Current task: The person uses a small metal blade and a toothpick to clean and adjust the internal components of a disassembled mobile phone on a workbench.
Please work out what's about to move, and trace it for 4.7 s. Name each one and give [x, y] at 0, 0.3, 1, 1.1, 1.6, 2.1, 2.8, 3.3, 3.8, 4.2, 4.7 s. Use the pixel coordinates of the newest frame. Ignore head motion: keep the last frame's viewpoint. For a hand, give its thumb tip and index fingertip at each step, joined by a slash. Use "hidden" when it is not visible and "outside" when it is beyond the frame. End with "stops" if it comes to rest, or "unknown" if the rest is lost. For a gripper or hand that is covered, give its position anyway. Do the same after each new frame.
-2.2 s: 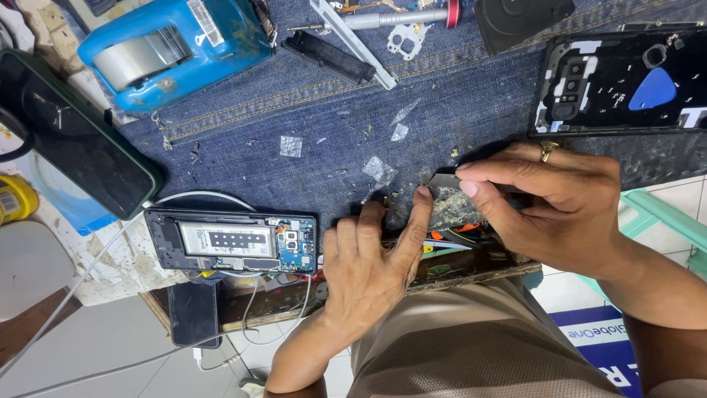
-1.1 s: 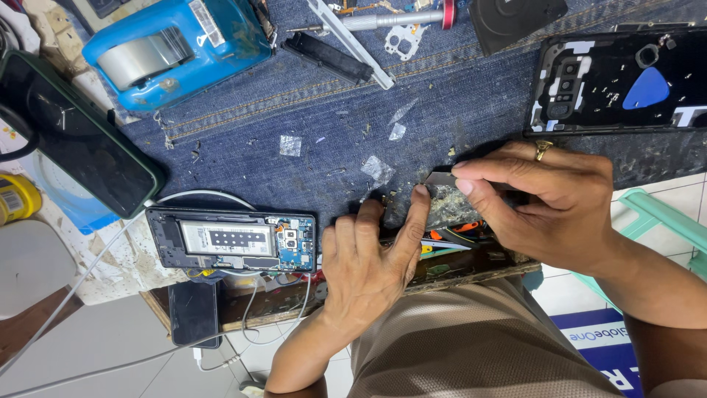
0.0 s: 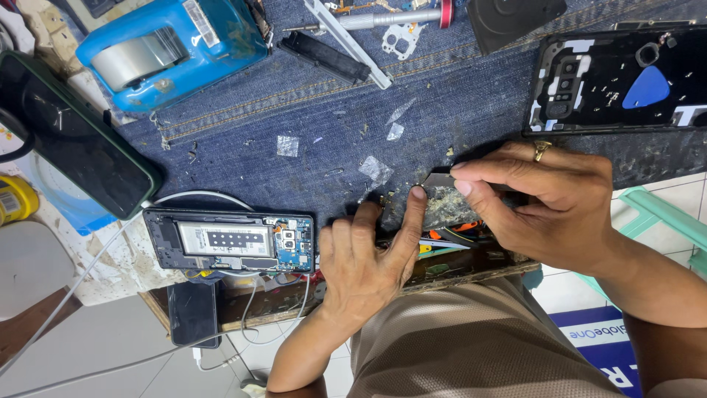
silver utility knife blade: [440, 180] [440, 180] [440, 180] [441, 179] [440, 179] [441, 179] [441, 182] [441, 183] [443, 184] [448, 178] [482, 178]
left hand: [405, 222]/[417, 192] [405, 224]/[419, 192] [409, 227]/[419, 191] [410, 227]/[420, 191] [409, 226]/[419, 190] [410, 229]/[419, 191] [411, 227]/[419, 193] [409, 227]/[418, 191] [409, 225]/[419, 194] [408, 226]/[419, 198] [415, 226]/[404, 218]
right hand: [465, 179]/[459, 163] [463, 179]/[458, 165] [464, 178]/[459, 164] [464, 178]/[459, 164] [462, 178]/[461, 164] [465, 177]/[462, 165] [463, 179]/[461, 169] [465, 181]/[462, 170] [467, 182]/[465, 171] [468, 179]/[473, 164] [473, 175]/[475, 162]

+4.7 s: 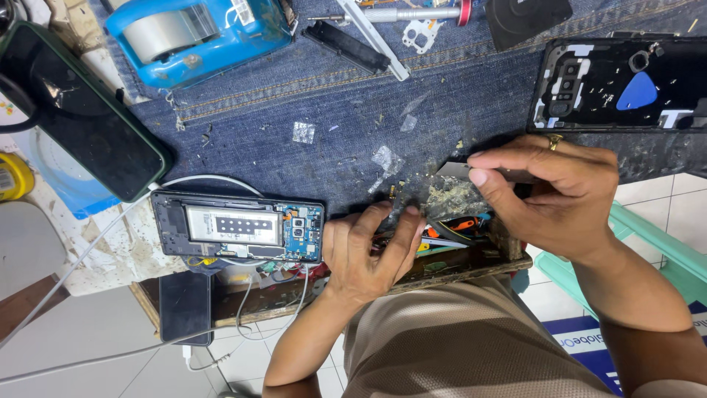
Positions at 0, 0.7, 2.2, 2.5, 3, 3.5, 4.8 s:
silver utility knife blade: [486, 174] [512, 166] [504, 176] [500, 177] [498, 177] [496, 177] [518, 153]
tiny gold phone component: hidden [398, 201] [412, 197] stops
left hand: [418, 220]/[410, 210] [417, 233]/[396, 228] [434, 232]/[410, 204] [430, 229]/[411, 205] [428, 228]/[410, 203] [427, 227]/[410, 203] [423, 225]/[414, 207]
right hand: [477, 170]/[480, 157] [501, 163]/[511, 155] [486, 167]/[494, 157] [482, 167]/[492, 161] stops

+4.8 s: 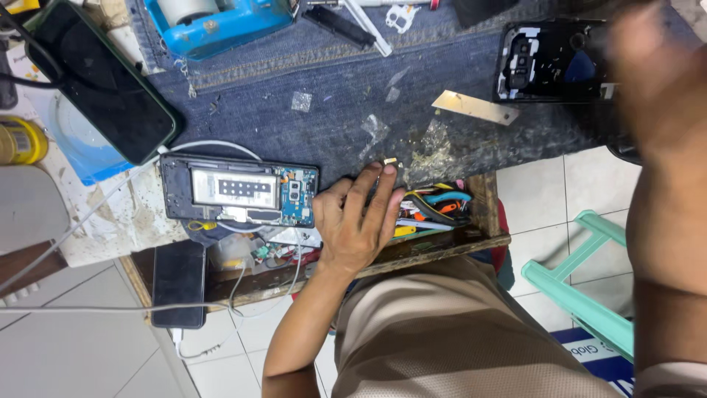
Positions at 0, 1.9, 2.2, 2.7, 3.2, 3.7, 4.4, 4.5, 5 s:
black bottle with yellow nozzle: hidden [498, 71] [490, 72] [498, 68] [499, 76] [546, 53] hidden hidden hidden

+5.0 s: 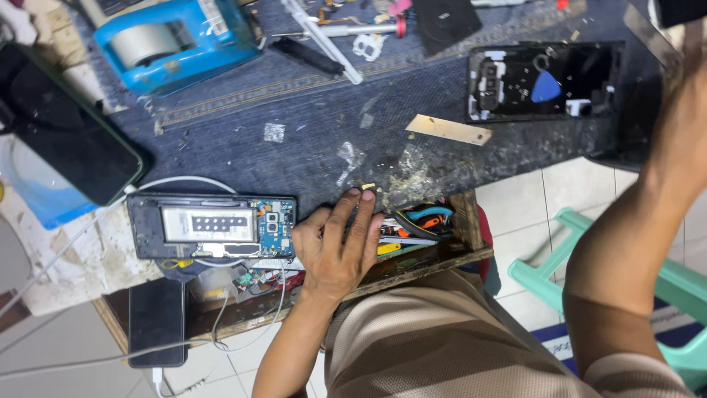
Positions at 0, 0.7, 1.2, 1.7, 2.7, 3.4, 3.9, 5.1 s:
silver utility knife blade: [450, 130] [438, 133] [443, 164] [455, 162] [450, 157] [445, 160] [446, 160] [451, 161]
right hand: [656, 49]/[664, 32] [443, 139]/[454, 127] [452, 153]/[436, 137] [424, 164]/[430, 152] [418, 156]/[429, 149] [415, 158]/[425, 153] [416, 160]/[426, 154] [419, 162]/[434, 155]

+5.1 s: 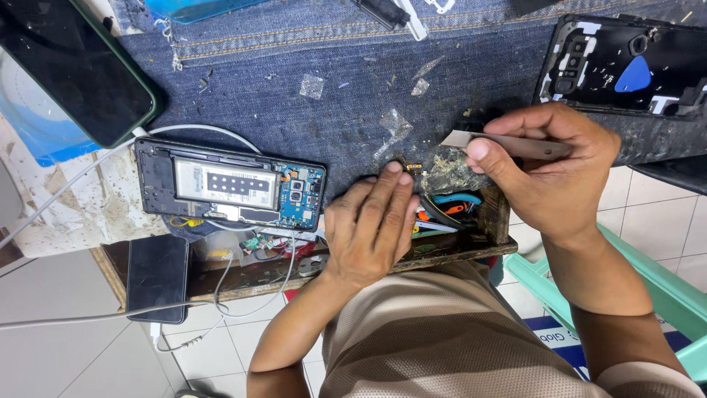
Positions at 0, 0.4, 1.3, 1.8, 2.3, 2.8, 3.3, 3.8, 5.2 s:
silver utility knife blade: [507, 146] [442, 180] [442, 185] [435, 179] [433, 175] [432, 176] [432, 175] [434, 178] [496, 138]
left hand: [414, 198]/[405, 177] [424, 205]/[413, 180] [401, 206]/[405, 172] [389, 215]/[401, 170] [388, 214]/[400, 168] stops
right hand: [476, 143]/[495, 138] [443, 189]/[459, 186] [453, 195]/[465, 192] [448, 188]/[457, 179] [446, 187]/[451, 176] [445, 187]/[452, 177] [446, 187]/[451, 177] [452, 189]/[452, 178] [466, 144]/[483, 127]

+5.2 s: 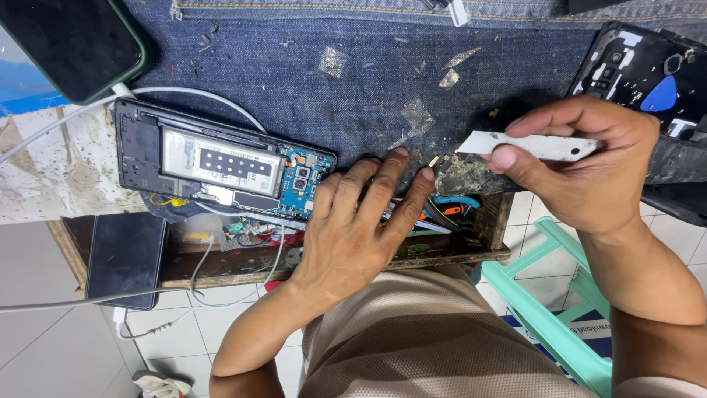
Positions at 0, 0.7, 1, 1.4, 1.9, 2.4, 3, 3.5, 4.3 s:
silver utility knife blade: [528, 146] [500, 160] stops
right hand: [496, 149]/[515, 133] [472, 164]/[485, 142] [472, 164]/[485, 142] stops

